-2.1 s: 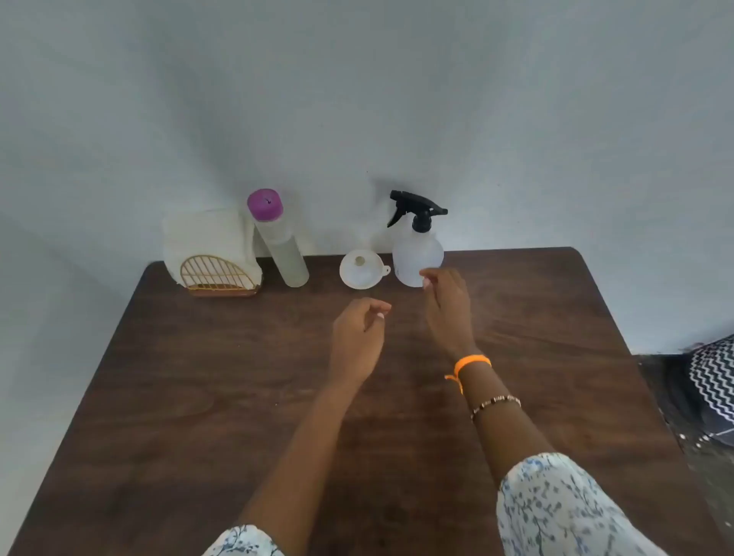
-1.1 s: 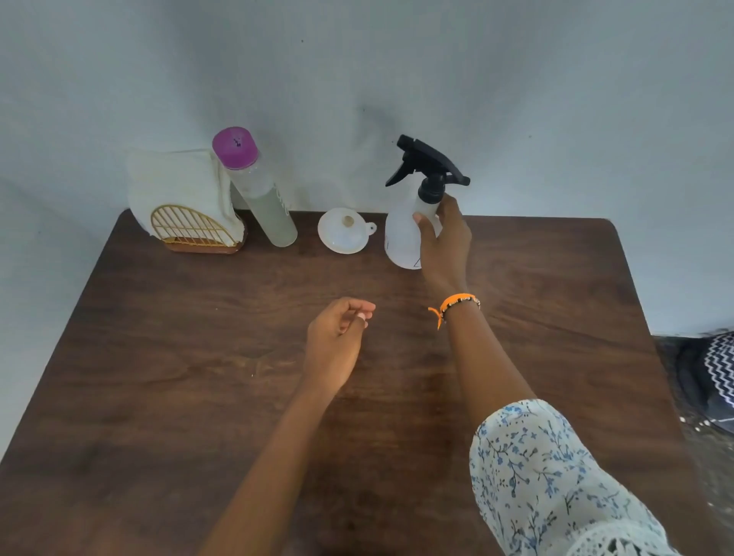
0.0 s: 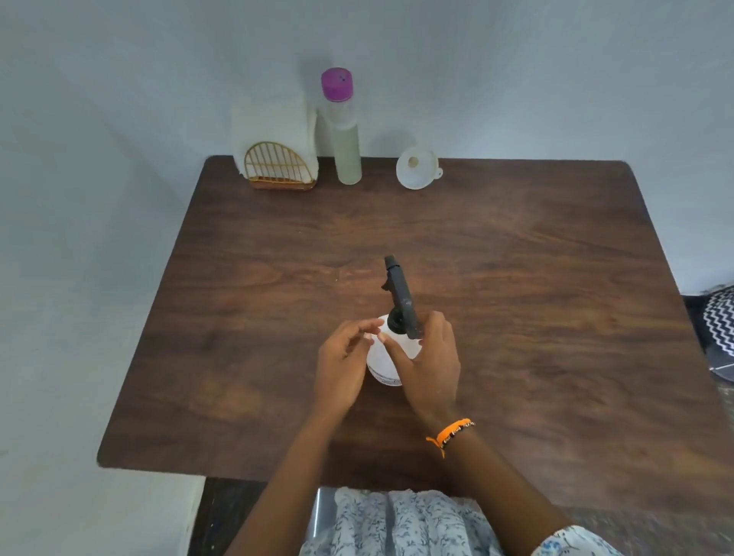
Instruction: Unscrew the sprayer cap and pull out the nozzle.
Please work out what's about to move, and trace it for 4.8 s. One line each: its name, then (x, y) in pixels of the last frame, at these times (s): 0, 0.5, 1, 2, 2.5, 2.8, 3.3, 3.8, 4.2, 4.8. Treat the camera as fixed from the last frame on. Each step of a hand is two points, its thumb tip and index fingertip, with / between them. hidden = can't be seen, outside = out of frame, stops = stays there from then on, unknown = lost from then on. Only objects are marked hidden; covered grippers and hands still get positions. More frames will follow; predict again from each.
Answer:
translucent white spray bottle: (392, 351) (386, 360) (385, 362) (390, 367) (391, 372) (387, 372) (388, 370) (392, 368) (386, 370) (393, 370)
black sprayer nozzle with tube: (400, 298) (393, 328) (387, 334) (373, 342) (374, 365) (369, 371) (382, 352) (388, 349) (394, 338) (393, 343)
left hand: (368, 335)/(384, 320) (365, 355)/(384, 336) (397, 355)/(394, 337) (401, 358)/(383, 334) (405, 364)/(386, 334) (392, 361)/(383, 337) (402, 361)/(389, 333) (403, 360)/(390, 332) (393, 359)/(390, 335) (402, 363)/(388, 330)
right hand: (379, 335)/(412, 330) (371, 361)/(401, 342) (372, 338)/(401, 350) (384, 347)/(370, 321) (397, 344)/(365, 351) (371, 336)/(399, 329) (400, 343)/(392, 318) (418, 341)/(391, 320) (368, 347)/(404, 347) (391, 363)/(383, 339)

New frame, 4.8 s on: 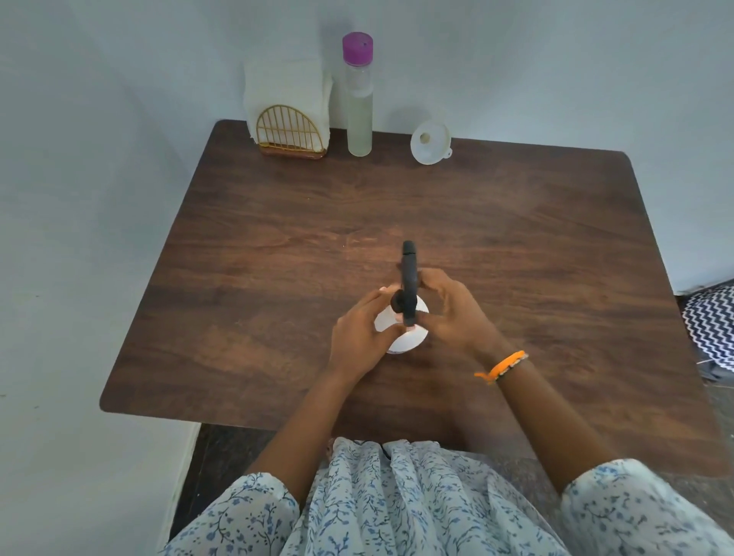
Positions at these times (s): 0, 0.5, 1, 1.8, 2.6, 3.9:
black sprayer nozzle with tube: (408, 285) (411, 281) (416, 281) (425, 263) (472, 205) (450, 276)
right hand: (400, 315)/(394, 290) (392, 308)/(404, 289) (395, 309)/(402, 285) (408, 294)/(412, 274) (444, 235)/(458, 217) (447, 296)/(457, 289)

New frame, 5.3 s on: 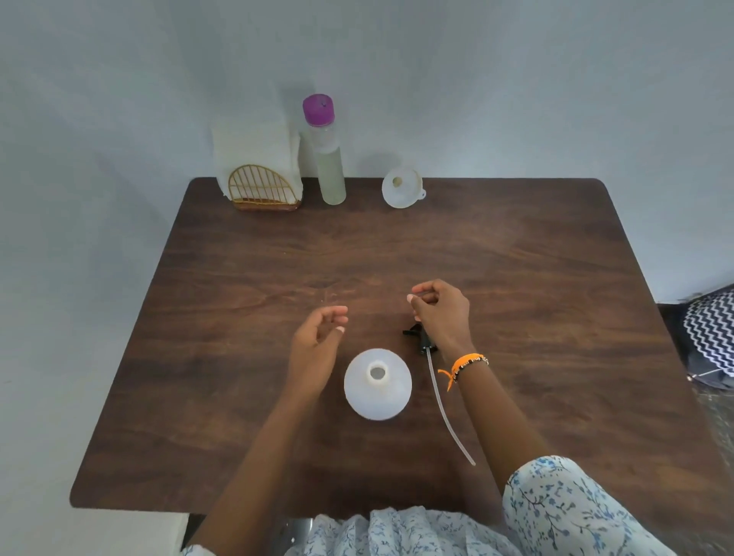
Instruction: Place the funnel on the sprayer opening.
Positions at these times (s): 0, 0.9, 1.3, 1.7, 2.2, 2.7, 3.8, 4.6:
white plastic funnel: (401, 188) (395, 189) (394, 209) (396, 255) (393, 336) (385, 344) (376, 354) (378, 354)
left hand: (340, 327)/(347, 308) (365, 233)/(377, 226) (368, 235)/(378, 228) (349, 285)/(357, 275) (341, 352)/(355, 345) (351, 358)/(366, 351) (338, 337)/(357, 343) (329, 327)/(355, 334)
right hand: (412, 295)/(413, 294) (415, 187)/(415, 187) (416, 208)/(413, 208) (419, 253)/(413, 254) (420, 329)/(413, 332) (418, 330)/(409, 335) (406, 334)/(399, 338) (411, 327)/(403, 344)

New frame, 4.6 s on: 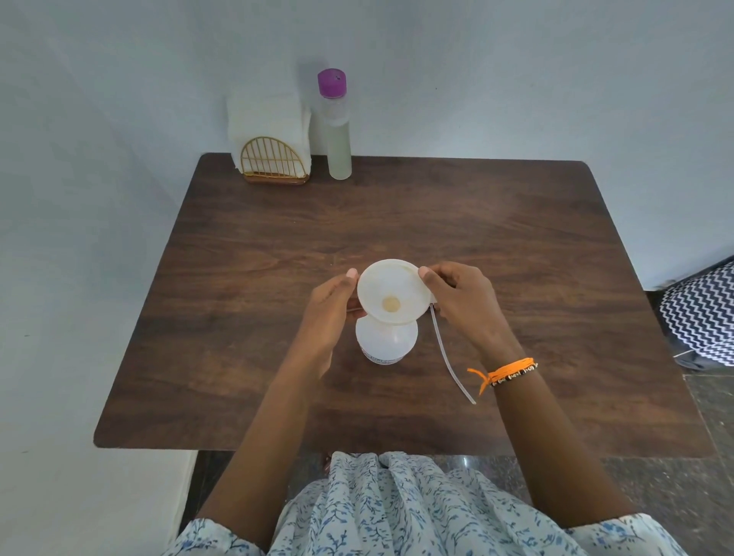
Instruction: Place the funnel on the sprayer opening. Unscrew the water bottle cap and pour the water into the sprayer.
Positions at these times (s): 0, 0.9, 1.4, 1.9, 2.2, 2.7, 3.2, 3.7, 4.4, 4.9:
tall clear water bottle: (337, 138) (337, 138) (337, 138) (353, 144) (367, 100) (423, 7) (436, 47) (420, 24) (414, 33) (413, 44)
purple bottle cap: (333, 83) (333, 83) (331, 82) (351, 80) outside outside outside outside outside outside
left hand: (351, 265)/(374, 271) (339, 183)/(350, 182) (325, 174)/(336, 171) (323, 167)/(333, 162) (343, 130)/(330, 105) (457, 40)/outside (472, 77)/(439, 16) (457, 66)/outside (452, 67)/outside (449, 80)/(410, 0)
right hand: (424, 265)/(416, 282) (358, 162)/(357, 161) (327, 126)/(341, 106) (339, 127)/(353, 115) (352, 66)/(366, 53) outside outside outside outside outside

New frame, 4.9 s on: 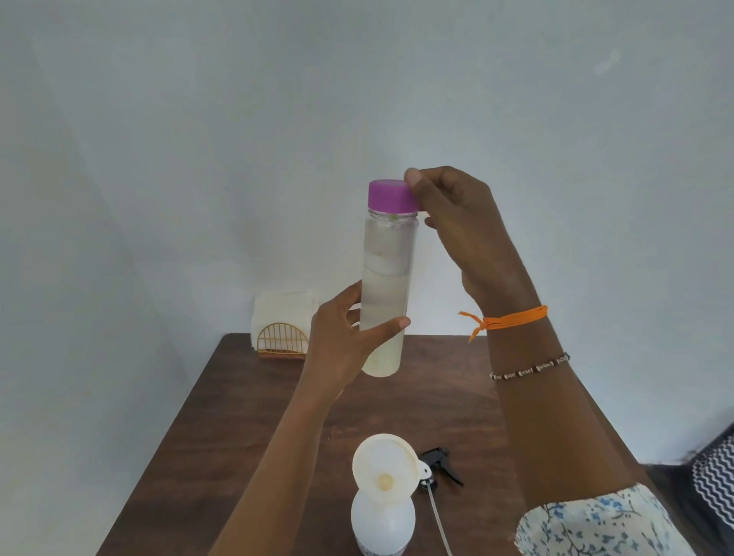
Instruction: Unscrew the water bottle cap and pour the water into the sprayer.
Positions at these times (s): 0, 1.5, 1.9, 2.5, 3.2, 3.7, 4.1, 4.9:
tall clear water bottle: (387, 293) (393, 301) (394, 302) (401, 294) (393, 294) (388, 294) (385, 287) (379, 282)
purple bottle cap: (393, 196) (406, 203) (407, 206) (413, 199) (405, 200) (398, 199) (396, 190) (426, 208)
left hand: (409, 314)/(382, 277) (415, 326)/(391, 286) (414, 327)/(392, 289) (422, 318)/(395, 280) (413, 316)/(383, 277) (409, 314)/(382, 277) (407, 311)/(378, 276) (400, 311)/(369, 279)
right hand: (409, 172)/(401, 182) (380, 197)/(415, 170) (391, 215)/(403, 188) (372, 198)/(433, 165) (356, 200)/(426, 163) (370, 201)/(422, 170) (387, 194)/(407, 160) (423, 211)/(423, 175)

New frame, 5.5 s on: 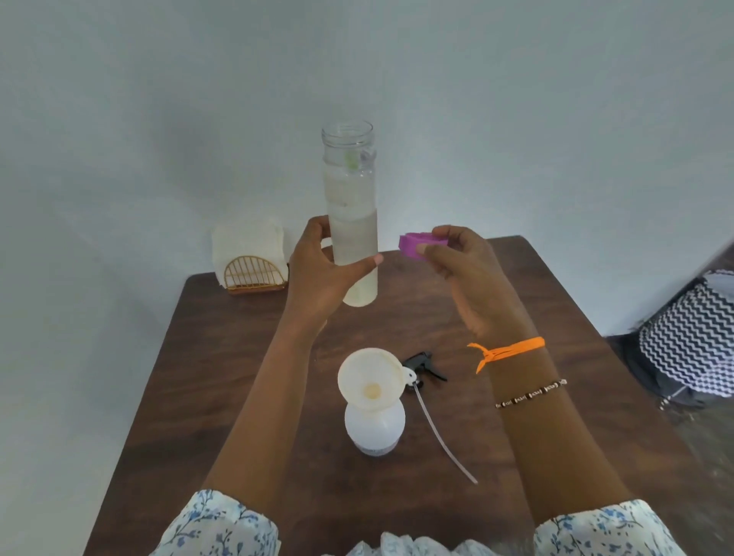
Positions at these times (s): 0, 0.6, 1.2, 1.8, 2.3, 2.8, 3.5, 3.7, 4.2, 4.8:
tall clear water bottle: (353, 216) (351, 244) (357, 248) (375, 244) (431, 268) (451, 357) (439, 350) (432, 347) (435, 346) (438, 340)
purple bottle cap: (422, 244) (457, 388) (457, 403) stops
left hand: (384, 255)/(346, 221) (379, 279)/(343, 247) (383, 284)/(349, 253) (393, 284)/(364, 254) (376, 349)/(347, 301) (387, 414)/(349, 350) (388, 412)/(352, 352) (387, 412)/(351, 352) (387, 415)/(351, 355) (386, 418)/(350, 357)
right hand: (419, 249)/(427, 232) (444, 402)/(459, 376) (431, 356)/(448, 342) (350, 240)/(375, 210) (402, 265)/(425, 237) (424, 358)/(438, 326) (426, 371)/(427, 328) (420, 367)/(420, 328) (414, 366)/(409, 329) (413, 362)/(403, 328)

